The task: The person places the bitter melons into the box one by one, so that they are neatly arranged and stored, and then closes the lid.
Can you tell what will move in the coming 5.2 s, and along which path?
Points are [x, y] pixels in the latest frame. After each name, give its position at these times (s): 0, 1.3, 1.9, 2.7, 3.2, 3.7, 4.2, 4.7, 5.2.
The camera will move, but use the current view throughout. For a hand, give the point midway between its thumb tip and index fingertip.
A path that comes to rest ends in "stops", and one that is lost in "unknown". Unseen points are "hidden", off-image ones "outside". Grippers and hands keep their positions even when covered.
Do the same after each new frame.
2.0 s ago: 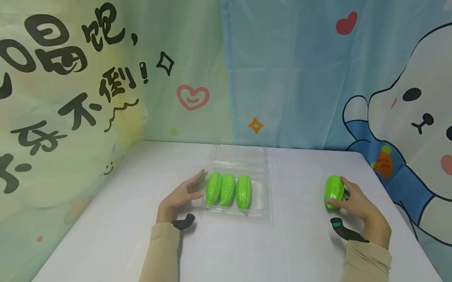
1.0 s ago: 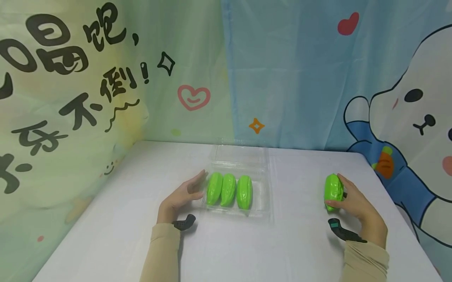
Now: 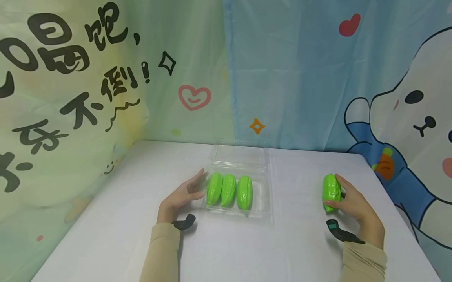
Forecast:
green bitter melon: [331, 193] [321, 192] [317, 190] [306, 184] [293, 181] [289, 179] [280, 179] [268, 179] [261, 183]
right hand: [332, 186] [322, 184] [318, 183] [307, 178] [295, 175] [291, 174] [282, 173] [271, 173] [263, 175]

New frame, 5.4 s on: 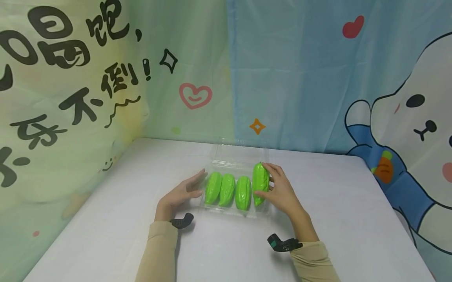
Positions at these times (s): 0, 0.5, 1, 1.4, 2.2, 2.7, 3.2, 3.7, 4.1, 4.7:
green bitter melon: [261, 183] [257, 187] [257, 189] [256, 191] stops
right hand: [262, 177] [259, 180] [259, 180] [259, 180] [259, 186] stops

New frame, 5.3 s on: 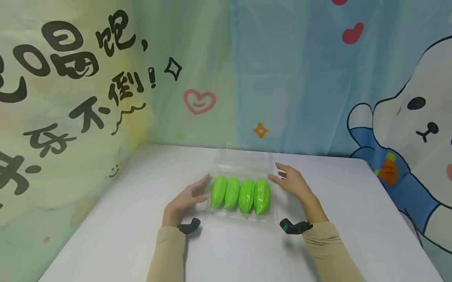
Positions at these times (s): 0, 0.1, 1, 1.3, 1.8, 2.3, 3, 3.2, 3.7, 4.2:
clear plastic box lid: [244, 161] [244, 161] [244, 161] [243, 160] [244, 160] [243, 154] [244, 145] [245, 145] [246, 146] [244, 152]
right hand: [276, 169] [278, 166] [275, 164] [273, 164] [273, 165] [274, 163] [276, 157] [277, 156] [279, 151] [276, 156]

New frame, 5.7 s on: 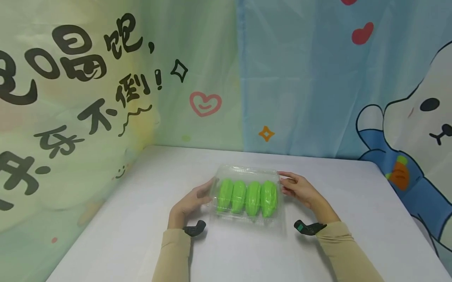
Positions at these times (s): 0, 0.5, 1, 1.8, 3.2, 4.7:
left hand: [221, 186] [221, 184] [220, 185] [220, 189] [217, 205] [218, 208]
right hand: [283, 175] [285, 180] [284, 183] [286, 192] [284, 201] [285, 212]

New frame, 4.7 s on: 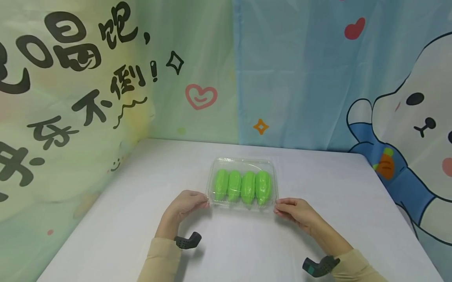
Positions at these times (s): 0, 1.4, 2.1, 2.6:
left hand: [214, 199] [215, 198] [212, 196] [211, 187]

